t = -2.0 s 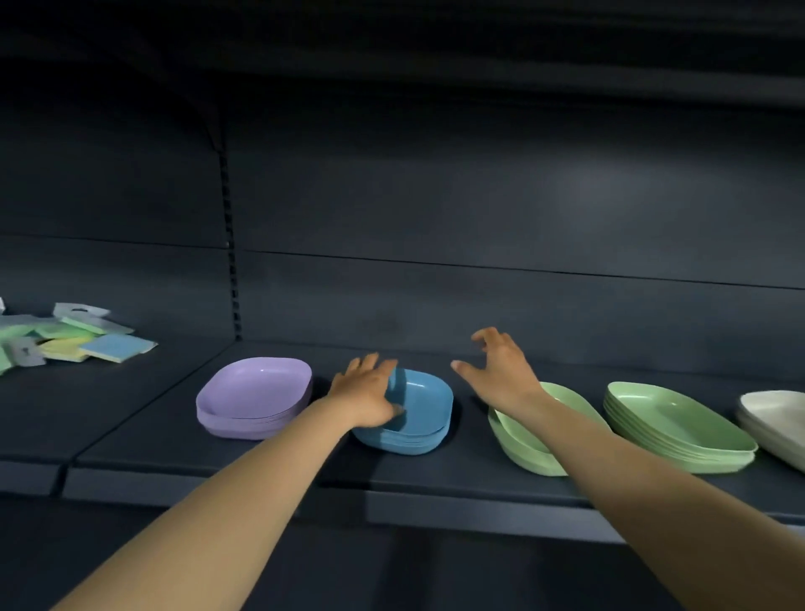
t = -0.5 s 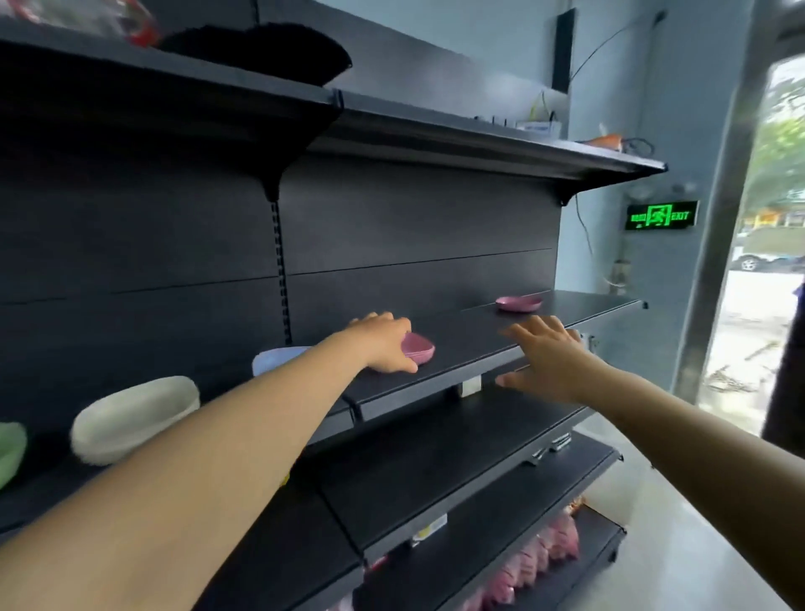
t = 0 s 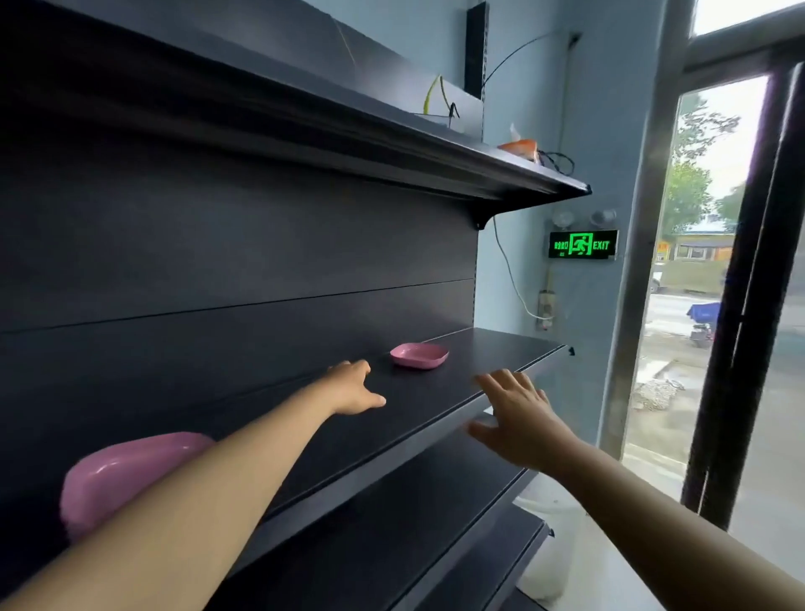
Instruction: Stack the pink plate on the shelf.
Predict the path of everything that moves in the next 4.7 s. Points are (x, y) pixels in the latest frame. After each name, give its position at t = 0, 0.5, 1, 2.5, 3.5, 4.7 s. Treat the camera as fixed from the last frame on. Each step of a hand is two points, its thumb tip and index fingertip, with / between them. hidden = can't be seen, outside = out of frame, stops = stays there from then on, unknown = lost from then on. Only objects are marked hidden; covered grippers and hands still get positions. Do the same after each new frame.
pink plate: (419, 355) (419, 355) (415, 351) (158, 470) (250, 399) (427, 334)
stack of pink plates: (126, 476) (126, 476) (126, 476) (126, 476) (265, 387) (438, 334)
left hand: (386, 398)/(368, 368) (415, 353)/(386, 347) (402, 352)/(391, 352) (104, 501)/(102, 477) (222, 392)/(213, 391) (411, 345)/(400, 339)
right hand: (460, 421)/(467, 372) (457, 362)/(461, 341) (426, 351)/(437, 353) (185, 471)/(203, 457) (259, 392)/(263, 356) (434, 337)/(430, 323)

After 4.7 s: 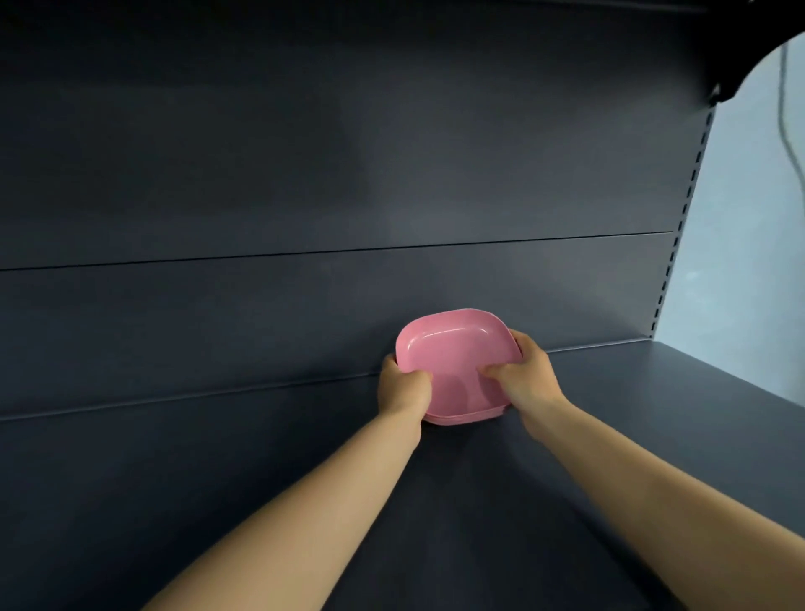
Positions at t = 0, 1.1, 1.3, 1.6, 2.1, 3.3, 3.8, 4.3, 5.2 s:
pink plate: (458, 363) (524, 352) (525, 353) (529, 354) (514, 357) stops
stack of pink plates: (458, 378) (526, 372) (525, 372) (530, 372) (519, 373) stops
stack of periwinkle plates: outside outside outside outside outside outside outside outside (292, 418)
left hand: (422, 376)/(412, 355) (492, 368)/(484, 352) (493, 372)/(483, 355) (500, 359)/(474, 351) (239, 371)/(243, 333) outside outside outside (251, 413)/(244, 379)
right hand: (485, 368)/(492, 331) (544, 364)/(531, 338) (547, 368)/(528, 338) (542, 342)/(547, 326) (384, 361)/(391, 302) outside outside outside (316, 411)/(335, 366)

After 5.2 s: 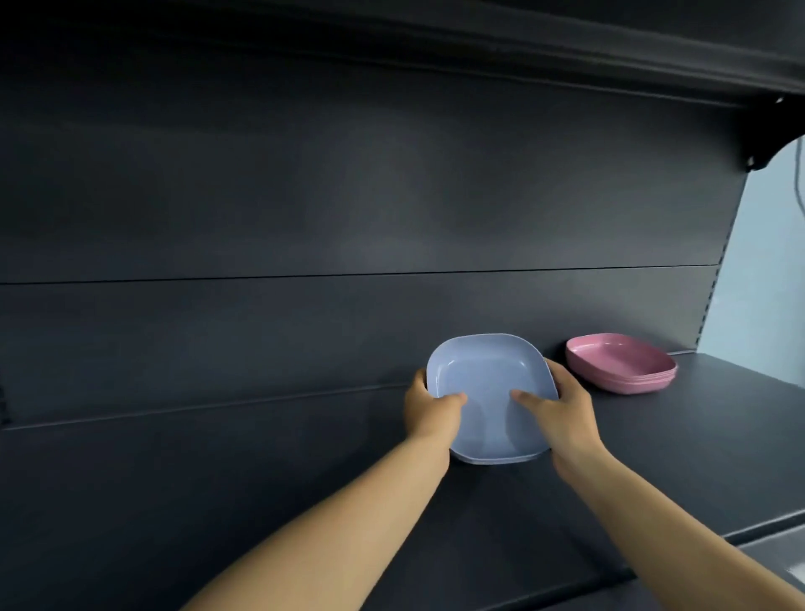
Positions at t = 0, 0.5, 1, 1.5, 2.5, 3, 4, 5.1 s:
stack of periwinkle plates: (492, 398) (521, 377) (519, 377) (521, 377) hidden hidden hidden (531, 372)
left hand: (460, 394)/(447, 368) (495, 373)/(480, 338) (498, 379)/(484, 343) (501, 378)/(482, 345) outside unknown
right hand: (515, 392)/(525, 357) (546, 385)/(532, 351) (544, 383)/(530, 348) (544, 384)/(529, 359) outside/(17, 406) outside outside outside/(65, 407)

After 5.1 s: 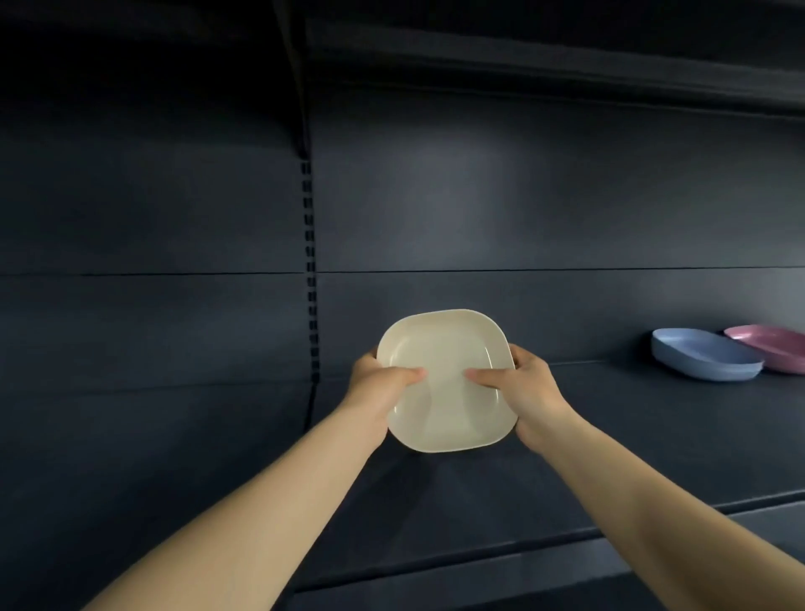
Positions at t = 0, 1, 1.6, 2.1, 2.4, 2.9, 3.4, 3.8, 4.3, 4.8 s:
stack of cream plates: (447, 380) (609, 367) (608, 362) (611, 361) (617, 357) stops
left hand: (427, 369)/(406, 355) (585, 367)/(571, 350) (584, 363)/(572, 347) (584, 362)/(567, 348) (583, 332)/(552, 323) (419, 359)/(411, 318) outside outside outside outside
right hand: (463, 373)/(476, 350) (623, 371)/(609, 357) (619, 366)/(606, 355) (620, 367)/(609, 357) (627, 337)/(628, 317) (501, 363)/(495, 306) (105, 438)/(144, 356) outside outside outside

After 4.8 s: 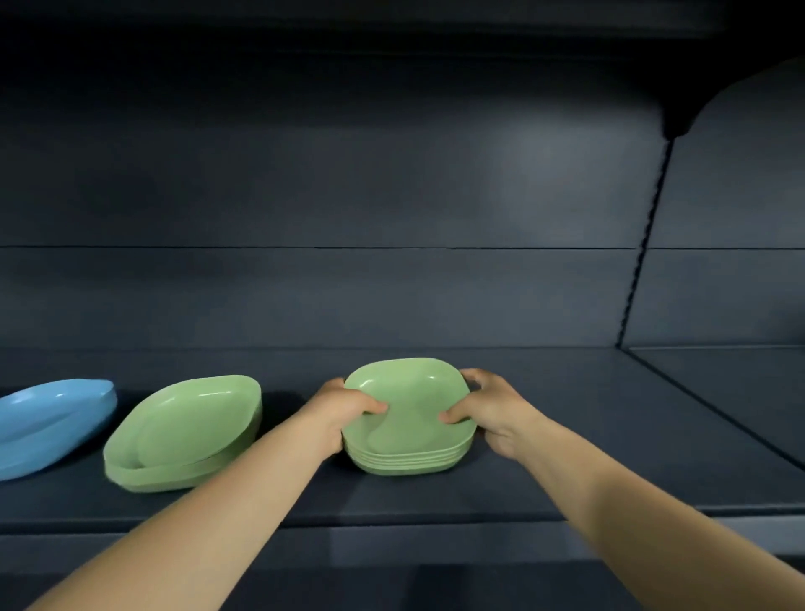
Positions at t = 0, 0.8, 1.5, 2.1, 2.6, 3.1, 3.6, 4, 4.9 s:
stack of green plates: (407, 415) outside (794, 351) (796, 351) outside stops
stack of green plates: (184, 432) (184, 432) (184, 432) (184, 432) (184, 432) (184, 432) (184, 432) (184, 432) (205, 438)
left hand: (386, 410)/(376, 394) (802, 343)/(759, 338) (788, 352)/(761, 335) (782, 352)/(754, 336) (804, 341)/(754, 335) (717, 320)/(684, 285) (401, 392)/(379, 331) (196, 402)/(192, 352) (205, 430)/(214, 407)
right hand: (438, 425)/(440, 381) outside outside outside outside outside/(797, 273) (544, 388)/(522, 316) (327, 393)/(316, 334) (259, 438)/(250, 388)

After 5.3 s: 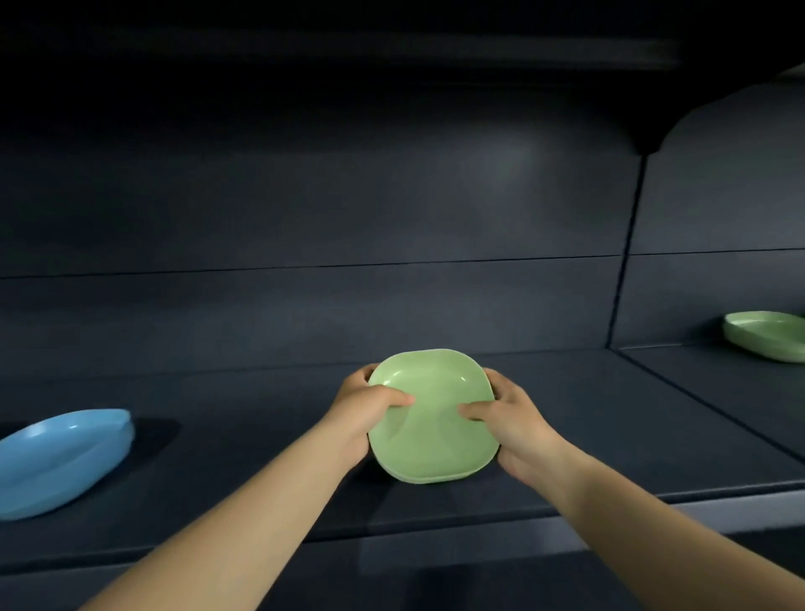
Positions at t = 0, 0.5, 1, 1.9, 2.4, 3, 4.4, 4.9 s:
stack of green plates: (433, 415) (759, 376) outside outside outside outside hidden hidden
stack of bright blue plates: (58, 461) (58, 461) (58, 461) (58, 461) (58, 461) (58, 461) (45, 463) (146, 431)
left hand: (411, 398)/(401, 373) (718, 372)/(668, 359) outside outside outside/(798, 332) (556, 417)/(516, 363) (36, 484)/(65, 443) (150, 419)/(143, 411)
right hand: (457, 412)/(454, 377) (755, 383)/(747, 344) outside outside outside (653, 406)/(626, 341) (70, 478)/(104, 446) (167, 418)/(185, 396)

